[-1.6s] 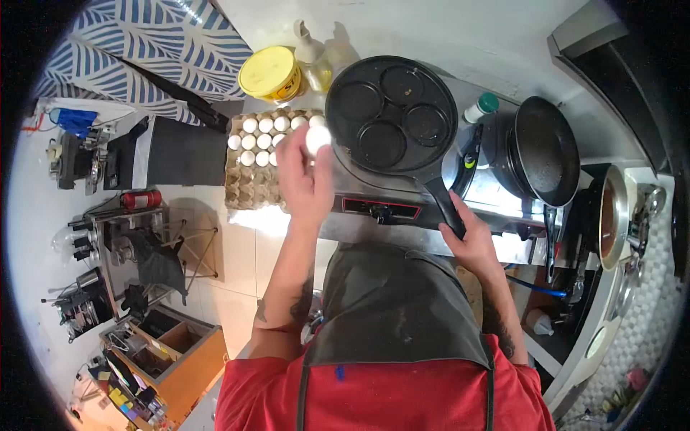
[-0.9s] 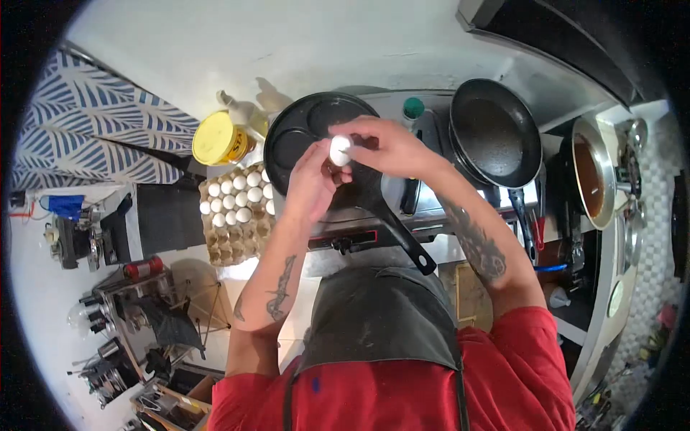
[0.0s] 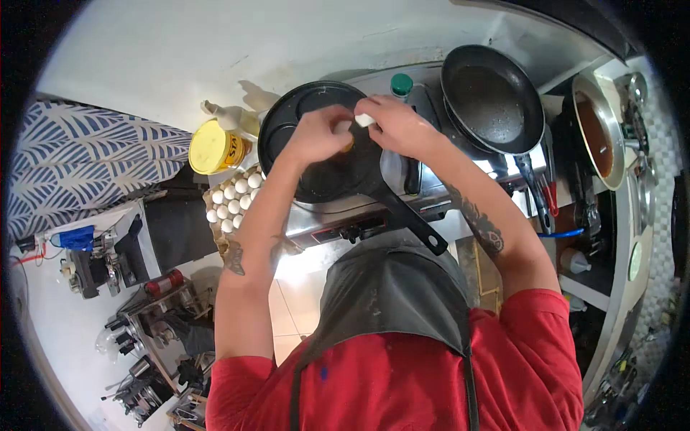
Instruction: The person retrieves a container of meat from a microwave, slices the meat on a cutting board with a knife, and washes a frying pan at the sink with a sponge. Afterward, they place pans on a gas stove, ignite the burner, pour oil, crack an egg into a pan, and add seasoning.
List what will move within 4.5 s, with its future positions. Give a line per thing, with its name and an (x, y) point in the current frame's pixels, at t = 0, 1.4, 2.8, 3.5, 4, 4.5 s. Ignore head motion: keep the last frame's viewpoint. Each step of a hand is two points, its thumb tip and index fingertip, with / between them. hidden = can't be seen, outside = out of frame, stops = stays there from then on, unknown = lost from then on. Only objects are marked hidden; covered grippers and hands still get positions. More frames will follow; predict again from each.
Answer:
white egg: (357, 123) (224, 227) (255, 232) stops
seasoning shaker with green cap: (400, 88) (400, 88) (330, 102) (338, 98) (333, 105) (348, 109)
left hand: (348, 133)/(349, 117) (225, 231)/(206, 219) (334, 109)/(290, 100) (343, 98)/(309, 90) (327, 105)/(291, 95) (335, 123)/(306, 114)
right hand: (373, 128)/(361, 113) (388, 81)/(389, 54) (462, 193)/(467, 175) (499, 240)/(493, 237) (490, 242)/(495, 227) (492, 238)/(492, 228)

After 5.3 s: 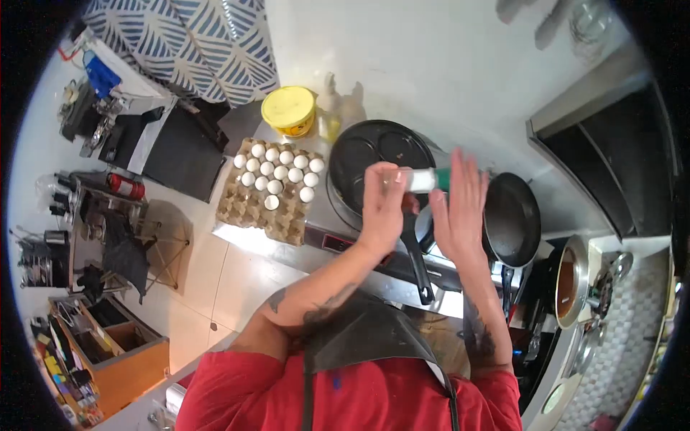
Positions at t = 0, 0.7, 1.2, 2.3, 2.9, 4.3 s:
seasoning shaker with green cap: (420, 180) (300, 133) (315, 125) (377, 140) hidden hidden
cooking oil bottle: (330, 114) (330, 114) (330, 114) (442, 254) (504, 208) (524, 214)
left hand: (399, 174)/(396, 169) (312, 135)/(299, 124) (326, 119)/(311, 102) (418, 282)/(464, 231) (512, 245)/(521, 210) (531, 215)/(531, 201)
right hand: (441, 191)/(457, 156) (458, 213)/(492, 177) (488, 305)/(508, 296) (463, 323)/(490, 307) (487, 369)/(497, 363) (469, 368)/(478, 357)

